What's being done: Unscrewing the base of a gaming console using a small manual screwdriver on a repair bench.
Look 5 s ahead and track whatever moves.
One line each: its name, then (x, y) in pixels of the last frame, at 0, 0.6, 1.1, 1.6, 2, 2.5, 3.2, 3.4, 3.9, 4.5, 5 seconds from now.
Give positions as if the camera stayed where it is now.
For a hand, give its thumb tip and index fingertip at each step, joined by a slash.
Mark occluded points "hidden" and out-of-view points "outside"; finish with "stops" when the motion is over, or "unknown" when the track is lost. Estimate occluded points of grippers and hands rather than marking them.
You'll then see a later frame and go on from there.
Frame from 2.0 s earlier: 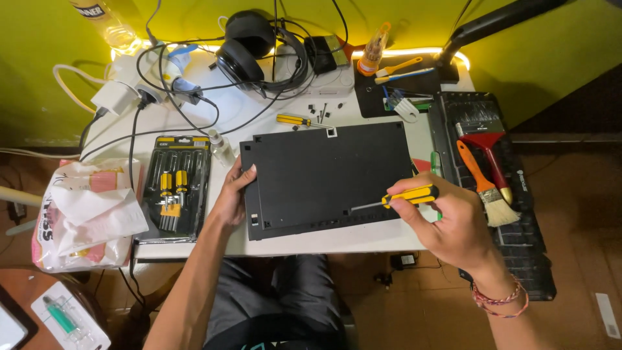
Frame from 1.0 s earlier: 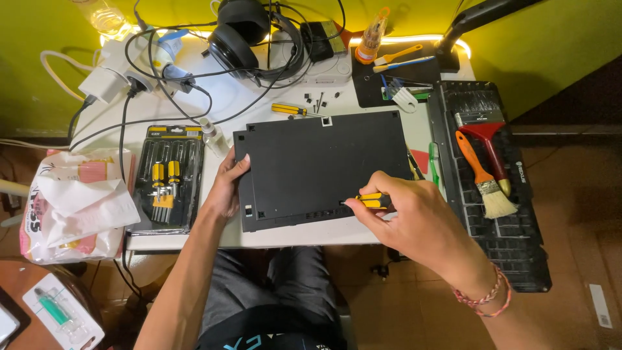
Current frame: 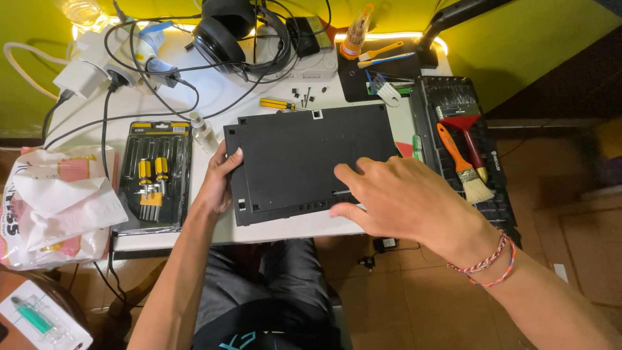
large yellow and black screwdriver: (348, 192) (341, 192) (340, 195) (341, 194) (343, 194) (340, 193) (340, 193) (343, 190) (349, 183) (356, 175) (373, 171)
right hand: (331, 214)/(359, 185) (338, 191)/(366, 179) (336, 190)/(380, 195) (332, 197)/(373, 194) (335, 208)/(364, 188) (340, 206)/(361, 190) (363, 181)/(365, 191) (383, 179)/(363, 199) (382, 178)/(364, 198) (382, 163)/(378, 177) (371, 171)/(354, 142)

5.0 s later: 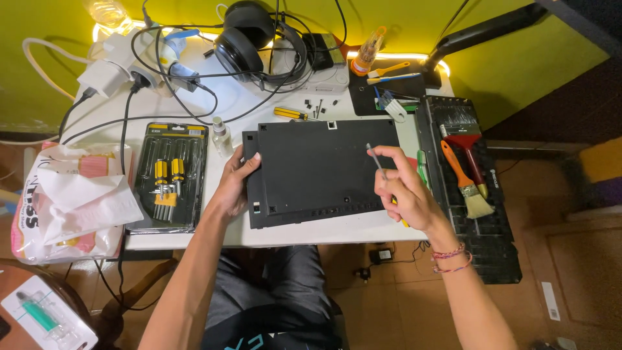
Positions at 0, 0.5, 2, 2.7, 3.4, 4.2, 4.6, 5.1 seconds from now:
large yellow and black screwdriver: (386, 183) (389, 193) (418, 199) (407, 185) (413, 180) (349, 74) (333, 76) (332, 78)
long black screw: hidden hidden hidden hidden (361, 160) (326, 96) (317, 101) (320, 104)
left hand: (260, 152)/(260, 138) (261, 151)/(261, 139) (260, 151)/(261, 139) (260, 151)/(262, 140) (260, 150)/(261, 139) (258, 162)/(243, 152) (258, 159)/(255, 143) (258, 158)/(257, 144)
right hand: (385, 183)/(369, 155) (397, 146)/(377, 148) (352, 198)/(363, 203) (354, 190)/(354, 198) (383, 159)/(376, 151) (330, 82)/(327, 86) (322, 92)/(319, 94) (333, 88)/(323, 100)

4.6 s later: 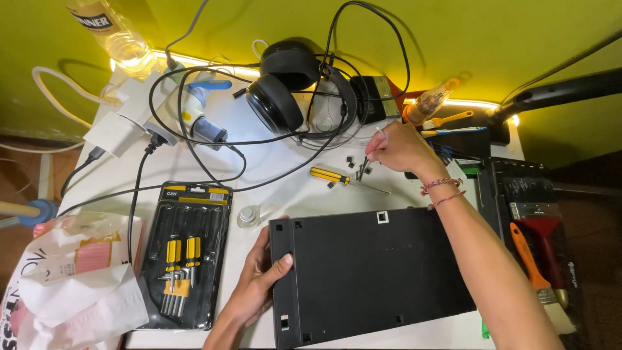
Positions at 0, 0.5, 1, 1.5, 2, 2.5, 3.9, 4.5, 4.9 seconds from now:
large yellow and black screwdriver: (387, 138) (385, 140) (383, 141) (381, 142) hidden hidden (358, 154) (405, 162) (410, 163)
small yellow and black screwdriver: (345, 180) (345, 180) (345, 180) (345, 180) (345, 180) (345, 180) (298, 175) stops
right hand: (371, 157)/(367, 157) (384, 149)/(369, 160) (371, 153)/(365, 158) (372, 150)/(370, 153) (358, 166)/(355, 166) (355, 183)/(355, 185) (312, 175)/(320, 176) (353, 167)/(353, 177) (334, 185)/(332, 178)

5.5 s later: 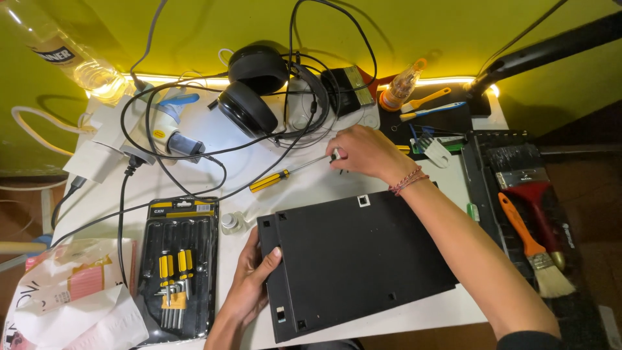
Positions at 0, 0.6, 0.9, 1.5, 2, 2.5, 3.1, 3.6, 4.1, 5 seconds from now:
black game console: (357, 261) (364, 261) (359, 254) (367, 257) (376, 262) (380, 259) (380, 280) (333, 302) (342, 319) (338, 269)
large yellow and black screwdriver: (397, 150) (471, 217) (465, 227) (479, 240) (502, 261) (542, 240) (545, 234) (428, 205) outside outside
left hand: (278, 248)/(278, 220) (286, 252)/(281, 221) (280, 248)/(276, 215) (279, 246)/(275, 213) (290, 230)/(284, 199) (263, 249)/(256, 223) (291, 301)/(277, 318) (311, 313)/(267, 196) (302, 337)/(254, 226) (309, 282)/(245, 198)
right hand: (332, 165)/(331, 157) (475, 195)/(472, 184) (466, 224)/(433, 217) (451, 246)/(460, 244) (458, 268)/(464, 271) (484, 256)/(528, 264) (445, 288)/(547, 264) (375, 265)/(437, 226) outside outside

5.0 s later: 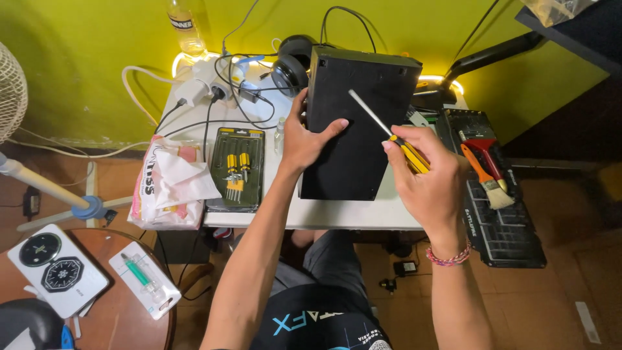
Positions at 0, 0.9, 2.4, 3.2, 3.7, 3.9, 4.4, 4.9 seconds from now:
large yellow and black screwdriver: (394, 138) (352, 109) (326, 86) (335, 97) (353, 105) (326, 95) (330, 95) (341, 101)
right hand: (390, 143)/(393, 133) (351, 112)/(343, 97) (346, 98)/(345, 114) (360, 114)/(353, 130) (341, 106)/(366, 120) (354, 109)/(339, 136) (326, 103)/(349, 126) (331, 101)/(351, 95)

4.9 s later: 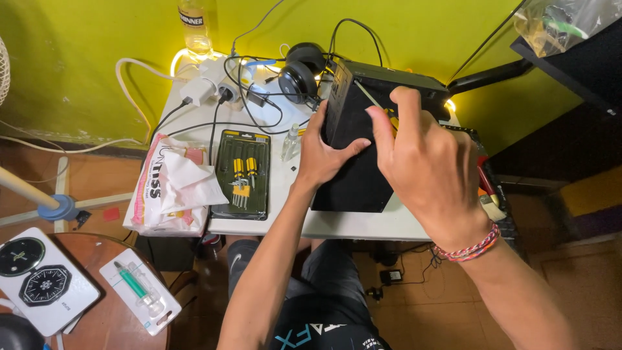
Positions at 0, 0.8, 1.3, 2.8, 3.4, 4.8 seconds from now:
large yellow and black screwdriver: (386, 113) (388, 111) (385, 107) (400, 118) (401, 114) hidden
right hand: (373, 112)/(398, 107) (411, 110)/(384, 129) (422, 116)/(384, 122) (422, 125)/(397, 139) (394, 121)/(416, 104) (366, 81)/(363, 86)

